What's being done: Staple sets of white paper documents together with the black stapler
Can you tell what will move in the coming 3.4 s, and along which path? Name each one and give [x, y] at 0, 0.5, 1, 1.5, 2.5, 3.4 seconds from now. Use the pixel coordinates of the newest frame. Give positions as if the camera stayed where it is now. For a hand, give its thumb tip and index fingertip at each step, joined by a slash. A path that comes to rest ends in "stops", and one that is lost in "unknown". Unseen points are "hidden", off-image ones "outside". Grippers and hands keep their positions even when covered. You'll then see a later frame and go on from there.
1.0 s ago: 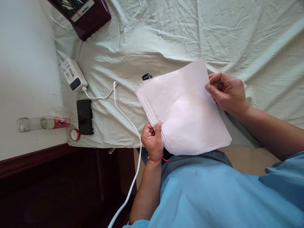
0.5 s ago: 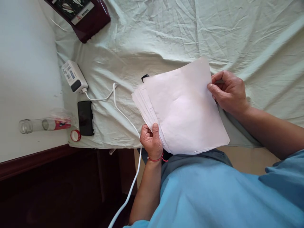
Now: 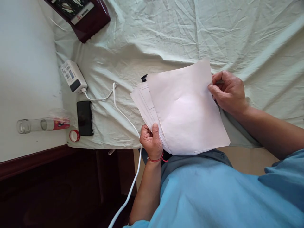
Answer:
left hand: [155, 123]/[155, 130] [156, 123]/[154, 130] [155, 123]/[154, 129] [156, 123]/[154, 127] [155, 123]/[155, 121] [157, 123]/[156, 119]
right hand: [205, 88]/[212, 87] [204, 89]/[213, 88] [206, 87]/[221, 86] [205, 87]/[219, 87] [203, 88]/[214, 88] [202, 86]/[206, 83]

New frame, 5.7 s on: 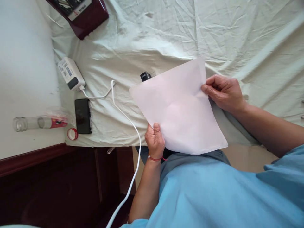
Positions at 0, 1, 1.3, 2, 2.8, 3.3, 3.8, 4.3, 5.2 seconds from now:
stack of white paper sheets: [181, 108] [200, 123] [202, 122] [200, 123] [198, 124] [199, 121] [197, 120] [197, 124] [184, 102]
left hand: [156, 123]/[161, 123] [154, 110]/[150, 102] [161, 112]/[163, 108] [156, 113]/[159, 112] [153, 111]/[155, 109] [154, 103]/[151, 103] [152, 107]/[152, 95] [151, 109]/[139, 100] [156, 116]/[155, 122]
right hand: [197, 88]/[204, 90] [195, 98]/[203, 99] [197, 93]/[210, 97] [199, 88]/[196, 79] [195, 83]/[196, 88] [196, 80]/[192, 81] [199, 76]/[195, 80] [194, 90]/[192, 92] [194, 86]/[193, 88]

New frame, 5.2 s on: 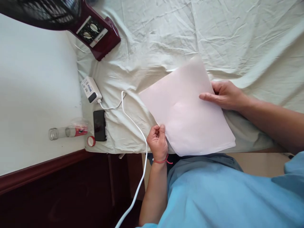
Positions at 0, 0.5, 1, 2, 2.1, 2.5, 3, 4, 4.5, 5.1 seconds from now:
stack of white paper sheets: [189, 110] [192, 102] [193, 102] [191, 106] [191, 107] [193, 104] [191, 104] stops
left hand: [163, 124]/[163, 129] [170, 128]/[168, 128] [167, 129]/[166, 131] [159, 128]/[153, 132] [159, 128]/[157, 132] [161, 129]/[164, 124] [166, 127]/[165, 128] [161, 128]/[157, 132] [160, 129]/[161, 124] [161, 128]/[160, 130]
right hand: [197, 95]/[197, 96] [199, 88]/[204, 92] [198, 91]/[202, 90] [201, 86]/[215, 89] [201, 86]/[216, 88] [202, 84]/[218, 88] [202, 85]/[218, 88] [202, 82]/[215, 87] [202, 82]/[213, 89] [201, 82]/[215, 90]

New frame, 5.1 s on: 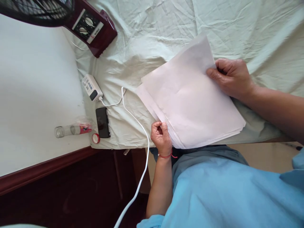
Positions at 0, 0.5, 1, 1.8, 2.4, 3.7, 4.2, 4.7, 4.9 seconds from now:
stack of white paper sheets: [192, 97] [190, 95] [191, 95] [191, 102] [191, 96] [190, 104] [186, 106] [189, 114] [187, 111]
left hand: [163, 122]/[162, 124] [161, 122]/[155, 126] [161, 122]/[162, 122] [165, 122]/[159, 123] [163, 122]/[157, 127] [166, 124]/[171, 118] [167, 125]/[154, 118] [163, 127]/[156, 118] [163, 128]/[164, 119]
right hand: [202, 71]/[218, 80] [205, 67]/[213, 65] [203, 71]/[210, 71] [201, 79]/[204, 77] [205, 67]/[214, 72] [208, 78]/[203, 79] [201, 84]/[200, 77] unknown

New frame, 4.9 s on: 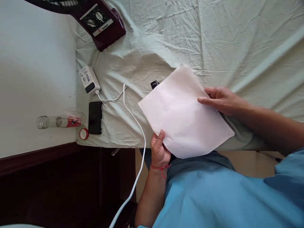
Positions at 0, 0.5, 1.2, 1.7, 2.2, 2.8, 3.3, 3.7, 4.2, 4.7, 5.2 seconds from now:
stack of white paper sheets: [185, 114] [186, 113] [197, 124] [206, 126] [202, 121] [199, 122] [202, 125] [199, 124] [196, 128] [185, 129] [181, 123]
left hand: [161, 128]/[162, 121] [173, 126]/[165, 116] [167, 122]/[164, 119] [172, 120]/[173, 115] [160, 115]/[158, 111] [163, 117]/[166, 114] [162, 113]/[156, 111] [160, 113]/[158, 101] [163, 119]/[152, 106] [167, 137]/[169, 144] [161, 134]/[164, 142]
right hand: [195, 101]/[195, 102] [197, 117]/[194, 113] [193, 105]/[202, 103] [196, 102]/[193, 94] [200, 90]/[198, 81] [198, 97]/[200, 97] [204, 93]/[199, 95] [206, 91]/[201, 95] [201, 100]/[196, 102] [197, 103]/[194, 102] [193, 103]/[201, 107]

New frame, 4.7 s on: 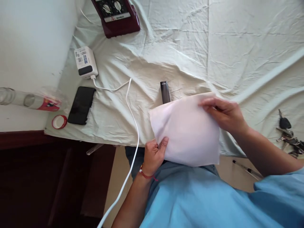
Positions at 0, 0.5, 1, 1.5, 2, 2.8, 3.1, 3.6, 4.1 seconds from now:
stack of white paper sheets: [188, 130] [182, 124] [187, 120] [187, 128] [186, 132] [184, 130] [184, 129] stops
left hand: [167, 136]/[166, 145] [162, 133]/[161, 143] [167, 138]/[164, 151] [170, 151]/[172, 151] [166, 150]/[170, 152] [164, 147]/[166, 152] [164, 146]/[164, 154] stops
right hand: [203, 108]/[200, 106] [197, 108]/[202, 113] [203, 99]/[203, 100] [204, 100]/[204, 100] [206, 97]/[213, 103] [209, 98]/[210, 103] [211, 97]/[210, 95] [212, 102]/[213, 102] unknown

